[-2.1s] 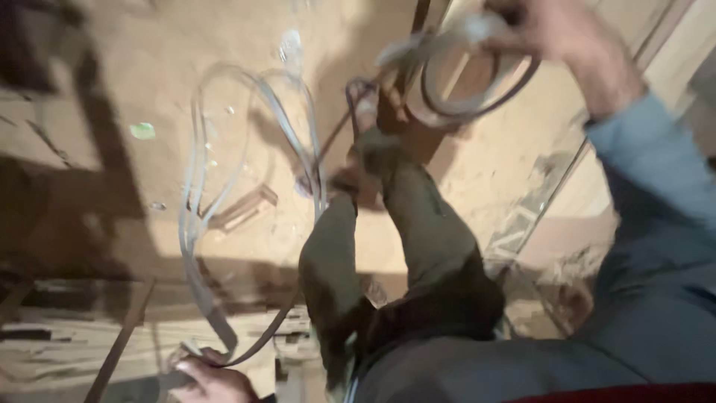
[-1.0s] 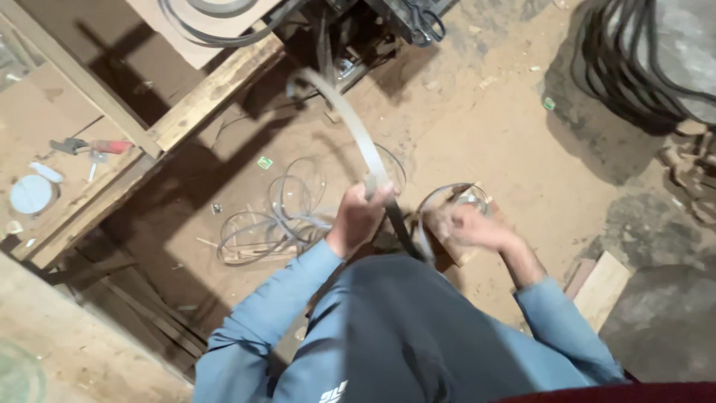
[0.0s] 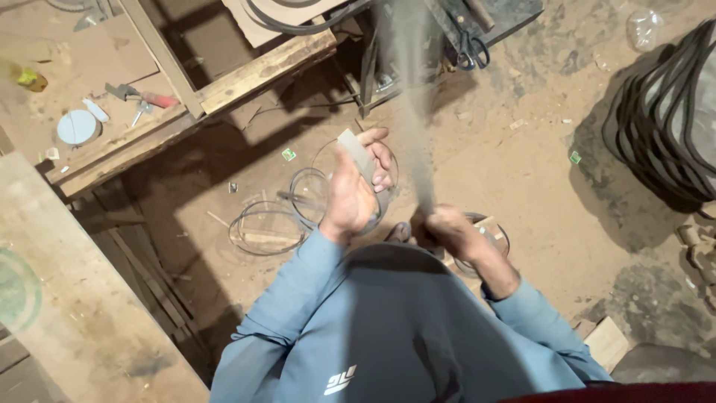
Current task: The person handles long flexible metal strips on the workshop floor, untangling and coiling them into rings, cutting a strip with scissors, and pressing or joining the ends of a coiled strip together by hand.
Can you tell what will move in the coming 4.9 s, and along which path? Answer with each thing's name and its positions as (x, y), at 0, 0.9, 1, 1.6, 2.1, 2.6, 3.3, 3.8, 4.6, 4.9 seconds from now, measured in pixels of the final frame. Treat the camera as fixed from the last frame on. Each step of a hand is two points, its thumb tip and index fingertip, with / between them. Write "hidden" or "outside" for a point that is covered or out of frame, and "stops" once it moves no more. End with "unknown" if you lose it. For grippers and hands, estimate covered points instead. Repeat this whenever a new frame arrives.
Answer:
long loose grey strip: (416, 168) (357, 206) (359, 210) (365, 218) (374, 200) (378, 205) (330, 207) (173, 176) (234, 188) (309, 178)
left hand: (338, 145)/(382, 137) (340, 164)/(351, 173) (338, 166)/(351, 177) (353, 179)/(362, 188) (366, 199)/(311, 142) (371, 197)/(352, 164) (262, 144)/(284, 163) outside outside (133, 144)/(162, 154)
right hand: (432, 215)/(427, 233) (377, 227)/(376, 237) (378, 228)/(378, 240) (364, 229)/(365, 201) (378, 217)/(373, 207) (381, 219)/(375, 193) (338, 219)/(339, 227) (368, 228)/(375, 237) (412, 237)/(425, 249) (424, 222)/(433, 235)

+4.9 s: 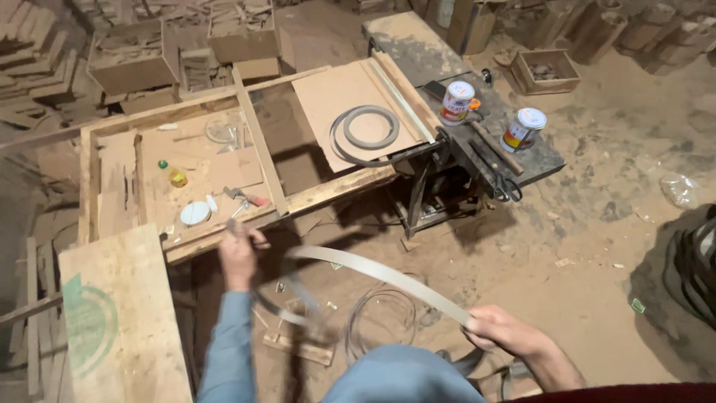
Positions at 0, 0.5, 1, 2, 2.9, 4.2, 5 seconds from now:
long loose grey strip: (369, 268) (337, 277) (372, 275) (385, 296) (386, 324) (379, 300) (390, 307)
left hand: (246, 226)/(260, 237) (392, 282)/(394, 276) (254, 237)/(257, 237) (308, 246)/(307, 244) (367, 298)/(364, 297) (301, 248)/(302, 261) (329, 268)/(330, 281)
right hand: (470, 321)/(480, 338) (400, 296)/(408, 311) (521, 334)/(527, 353) (483, 341)/(496, 359) (403, 330)/(406, 345) (467, 338)/(473, 361) (447, 338)/(454, 358)

